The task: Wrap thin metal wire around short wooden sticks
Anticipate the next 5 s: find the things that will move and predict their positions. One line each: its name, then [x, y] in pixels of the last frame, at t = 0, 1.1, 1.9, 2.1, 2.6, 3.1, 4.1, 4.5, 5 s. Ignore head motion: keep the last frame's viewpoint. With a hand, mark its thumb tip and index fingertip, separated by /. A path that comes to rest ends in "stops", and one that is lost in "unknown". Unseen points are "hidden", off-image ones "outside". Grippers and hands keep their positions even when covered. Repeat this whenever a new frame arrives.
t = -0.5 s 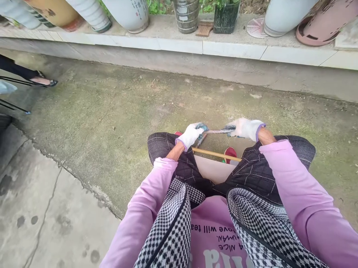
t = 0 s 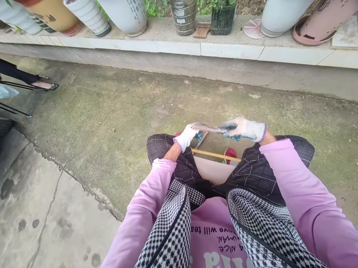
thicker wooden stick wrapped with silver wire: [215, 130] [214, 118] [216, 135] [213, 128] [220, 132] [211, 115] [210, 105] [212, 137] [211, 113]
thinner wooden stick with wire coil: [201, 140] [207, 148] [210, 148] [210, 148] [212, 146] [213, 145] [206, 136] stops
left hand: [208, 128]/[204, 130] [208, 133]/[211, 133] unknown
right hand: [222, 138]/[217, 134] [215, 128]/[215, 123] [226, 143]/[221, 139] [220, 136]/[215, 130] [229, 135]/[227, 134] [216, 127]/[214, 121] [212, 116]/[212, 109] [220, 140]/[218, 139] [215, 122]/[213, 116]

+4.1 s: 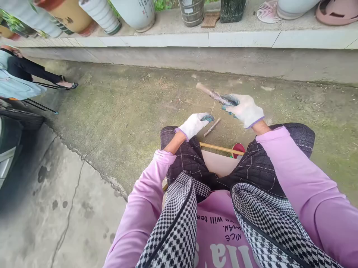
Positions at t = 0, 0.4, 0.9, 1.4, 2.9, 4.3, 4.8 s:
thicker wooden stick wrapped with silver wire: [217, 98] [219, 131] [218, 105] [216, 131] [221, 123] [219, 132] [214, 111]
right hand: [220, 109]/[220, 102] [228, 133]/[225, 132] [222, 115]/[220, 109] [226, 136]/[220, 132] [229, 127]/[226, 126] [230, 135]/[224, 134] [219, 121]/[217, 115]

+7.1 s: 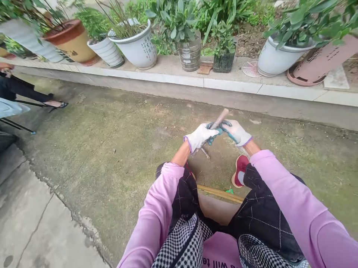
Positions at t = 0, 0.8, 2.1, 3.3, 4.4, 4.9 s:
thicker wooden stick wrapped with silver wire: [211, 130] [200, 126] [201, 128] [180, 120] [202, 130] [190, 122]
left hand: [224, 132]/[219, 132] [202, 109]/[205, 111] [209, 118]/[206, 119] [181, 108]/[178, 107] [209, 134]/[207, 131] [187, 111]/[189, 109]
right hand: [214, 125]/[218, 128] [205, 123]/[211, 125] [212, 126]/[214, 129] [189, 151]/[196, 156] [217, 121]/[216, 123] [205, 136]/[203, 138]

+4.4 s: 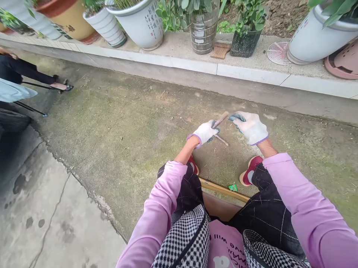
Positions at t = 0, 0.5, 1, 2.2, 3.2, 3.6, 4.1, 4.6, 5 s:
thicker wooden stick wrapped with silver wire: [213, 127] [199, 118] [205, 113] [192, 115] [215, 133] [217, 135] [217, 108] [214, 110] [225, 98]
left hand: [219, 132]/[217, 128] [198, 105]/[199, 102] [212, 115]/[211, 108] [189, 103]/[188, 100] [210, 139]/[214, 138] [212, 141]/[215, 139] [200, 103]/[196, 99] [223, 118]/[217, 116] [223, 118]/[224, 120]
right hand: [231, 119]/[228, 120] [215, 133]/[212, 135] [224, 127]/[221, 131] [211, 140]/[209, 144] [232, 119]/[232, 120] [220, 140]/[219, 138] [223, 123]/[228, 124] [223, 126]/[223, 123] [227, 115]/[229, 118]

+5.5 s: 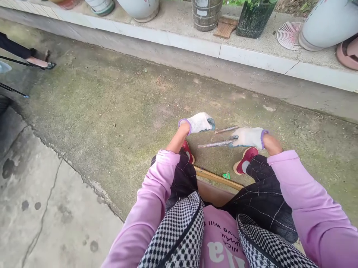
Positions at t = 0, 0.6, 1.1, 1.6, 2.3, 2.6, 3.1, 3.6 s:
thicker wooden stick wrapped with silver wire: [227, 93] [227, 100] [229, 92] [228, 127] [226, 104] [222, 138] [231, 98] [228, 129]

